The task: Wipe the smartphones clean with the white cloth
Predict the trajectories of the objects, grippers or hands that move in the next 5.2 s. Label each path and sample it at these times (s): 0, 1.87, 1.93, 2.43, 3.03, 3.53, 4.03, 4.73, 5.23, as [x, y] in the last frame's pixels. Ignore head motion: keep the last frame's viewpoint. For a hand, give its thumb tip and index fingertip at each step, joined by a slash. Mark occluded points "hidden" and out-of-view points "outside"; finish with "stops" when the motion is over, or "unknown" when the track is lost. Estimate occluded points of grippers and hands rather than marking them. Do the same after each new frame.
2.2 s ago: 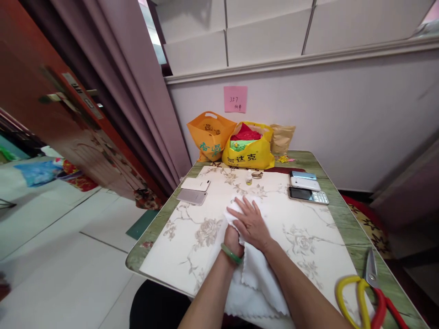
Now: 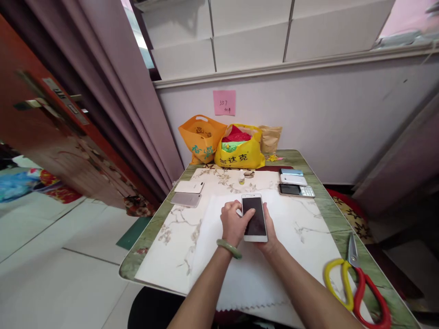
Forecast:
white smartphone with black screen: [254, 218] hidden hidden [257, 208] [258, 212] [249, 210] [258, 204] [244, 216] [246, 217]
white cloth with zigzag edge: [246, 256] [262, 249] [261, 250] [253, 248] stops
left hand: [252, 207]/[244, 207] [276, 233]/[274, 210] [272, 224]/[269, 202] [229, 206]/[228, 200] [256, 206]/[256, 192] [240, 191]/[239, 196] [250, 213]/[249, 217] [238, 190]/[239, 191] [244, 192]/[241, 196]
right hand: [259, 202]/[243, 203] [269, 215]/[262, 203] [264, 209]/[257, 201] [259, 199]/[251, 196] [259, 199]/[248, 198] [253, 200]/[245, 201] [265, 196]/[255, 196] [247, 202]/[238, 206] [248, 202]/[240, 209]

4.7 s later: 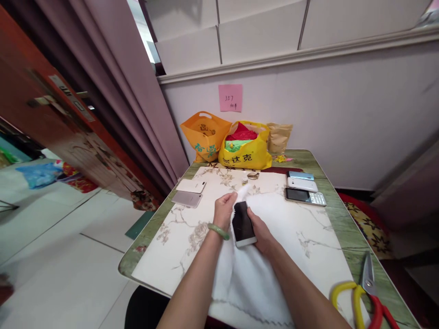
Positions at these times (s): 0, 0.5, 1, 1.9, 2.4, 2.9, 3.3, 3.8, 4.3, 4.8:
white smartphone with black screen: [243, 223] [245, 225] [249, 220] [245, 217] [249, 212] [236, 215] [248, 211] [253, 205] [239, 217] [239, 218]
left hand: [238, 195]/[239, 196] [243, 198]/[241, 201] [240, 206]/[242, 207] [235, 207]/[232, 210] [229, 205]/[234, 209] unknown
right hand: [247, 208]/[238, 211] [248, 209]/[239, 216] [257, 207]/[246, 209] [260, 203]/[250, 206] [265, 204]/[261, 207] [243, 217]/[244, 216] [251, 214]/[248, 211] [261, 207]/[258, 211] [251, 211]/[250, 216] [249, 212]/[248, 221]

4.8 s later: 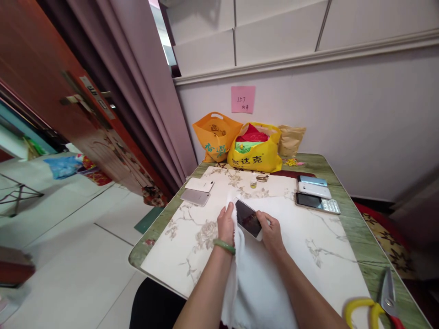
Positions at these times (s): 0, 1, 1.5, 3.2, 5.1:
white smartphone with black screen: [248, 218] [261, 217] [267, 213] [244, 213] hidden
white cloth with zigzag edge: [261, 265] [264, 266] [268, 269] [265, 267] [271, 271]
left hand: [234, 202]/[234, 204] [254, 212]/[254, 216] [255, 217]/[254, 218] [231, 205]/[243, 209] [272, 228]/[258, 205]
right hand: [258, 213]/[256, 223] [266, 209]/[262, 220] [279, 208]/[269, 214] [257, 217]/[257, 223] unknown

